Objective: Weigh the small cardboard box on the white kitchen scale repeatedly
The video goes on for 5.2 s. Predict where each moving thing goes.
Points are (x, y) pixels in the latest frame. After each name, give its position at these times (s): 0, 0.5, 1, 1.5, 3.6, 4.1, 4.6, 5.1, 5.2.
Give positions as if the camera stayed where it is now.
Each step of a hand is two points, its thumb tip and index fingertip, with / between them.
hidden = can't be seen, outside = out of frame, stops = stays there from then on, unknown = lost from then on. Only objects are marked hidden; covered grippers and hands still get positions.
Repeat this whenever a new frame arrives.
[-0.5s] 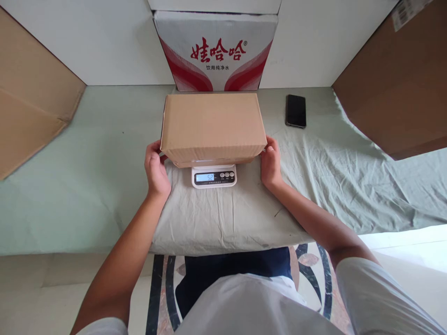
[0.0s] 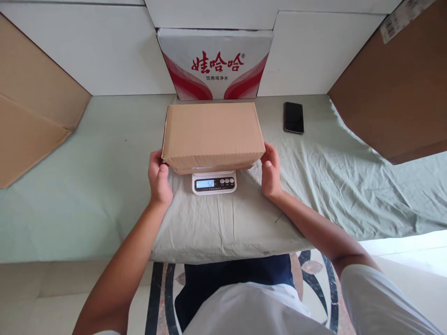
small brown cardboard box: (213, 138) (215, 123) (215, 90) (213, 104) (214, 134) (211, 137) stops
left hand: (165, 166)/(168, 153) (184, 163)/(168, 148) (196, 121)/(179, 109) (194, 122)/(183, 113) (187, 166)/(174, 175) stops
right hand: (265, 163)/(258, 143) (245, 169)/(262, 131) (231, 117)/(250, 89) (227, 121)/(242, 101) (242, 169)/(259, 140) stops

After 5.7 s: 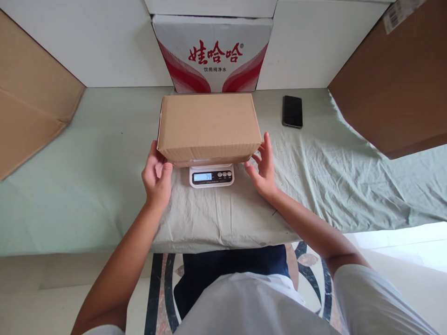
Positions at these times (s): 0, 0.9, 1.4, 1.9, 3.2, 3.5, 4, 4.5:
left hand: (171, 163)/(165, 144) (140, 157)/(154, 138) (141, 156)/(153, 137) (140, 159)/(152, 139) (142, 157)/(157, 139) stops
right hand: (245, 164)/(266, 130) (259, 157)/(265, 133) (259, 157)/(261, 135) (259, 156)/(261, 137) (259, 155)/(258, 140) stops

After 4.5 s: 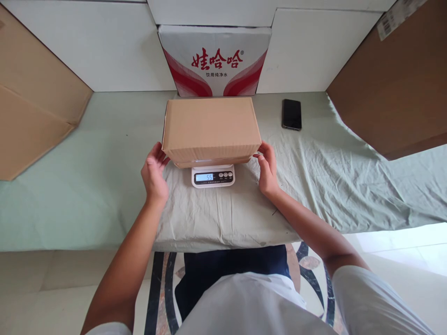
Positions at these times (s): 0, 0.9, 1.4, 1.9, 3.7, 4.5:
small brown cardboard box: (212, 132) (212, 132) (214, 115) (206, 92) (208, 98) (215, 130)
left hand: (146, 157)/(161, 144) (178, 159)/(178, 150) (181, 146)/(174, 151) (186, 113)/(180, 117) (185, 133)/(176, 123) (191, 163)/(185, 156)
right hand: (259, 156)/(255, 143) (255, 160)/(252, 136) (248, 150)/(250, 126) (231, 111)/(238, 89) (233, 134)/(246, 105) (240, 163)/(248, 143)

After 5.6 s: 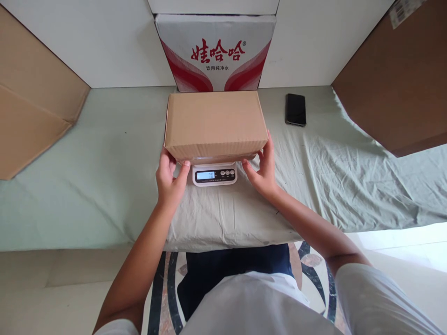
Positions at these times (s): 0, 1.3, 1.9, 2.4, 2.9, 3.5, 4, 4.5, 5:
left hand: (191, 162)/(178, 143) (161, 157)/(161, 140) stops
right hand: (241, 163)/(264, 131) (267, 144)/(262, 141) (267, 143)/(260, 143) (267, 144)/(259, 143) stops

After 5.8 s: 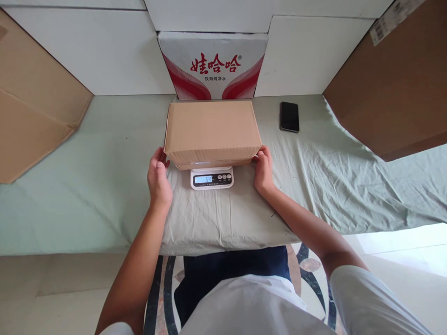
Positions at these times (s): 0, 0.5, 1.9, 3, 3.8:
small brown cardboard box: (212, 135) (212, 135) (216, 126) (211, 103) (209, 103)
left hand: (159, 161)/(162, 147) (166, 163)/(168, 148) (183, 158)/(178, 166) (188, 119)/(186, 124) (189, 119)/(184, 109)
right hand: (259, 150)/(253, 153) (259, 150)/(252, 153) (248, 156)/(249, 132) (231, 121)/(236, 105) (230, 123)/(232, 107)

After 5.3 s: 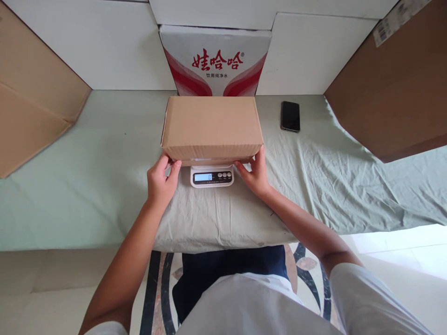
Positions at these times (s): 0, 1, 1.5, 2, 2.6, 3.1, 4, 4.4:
left hand: (179, 161)/(177, 162) (181, 162)/(178, 157) (180, 162)/(179, 154) (159, 161)/(150, 142) (151, 158)/(150, 142) (150, 158)/(151, 143) stops
right hand: (236, 163)/(253, 134) (236, 163)/(251, 136) (235, 163)/(252, 136) (250, 165)/(263, 134) (259, 153)/(259, 141) (260, 151)/(255, 146) stops

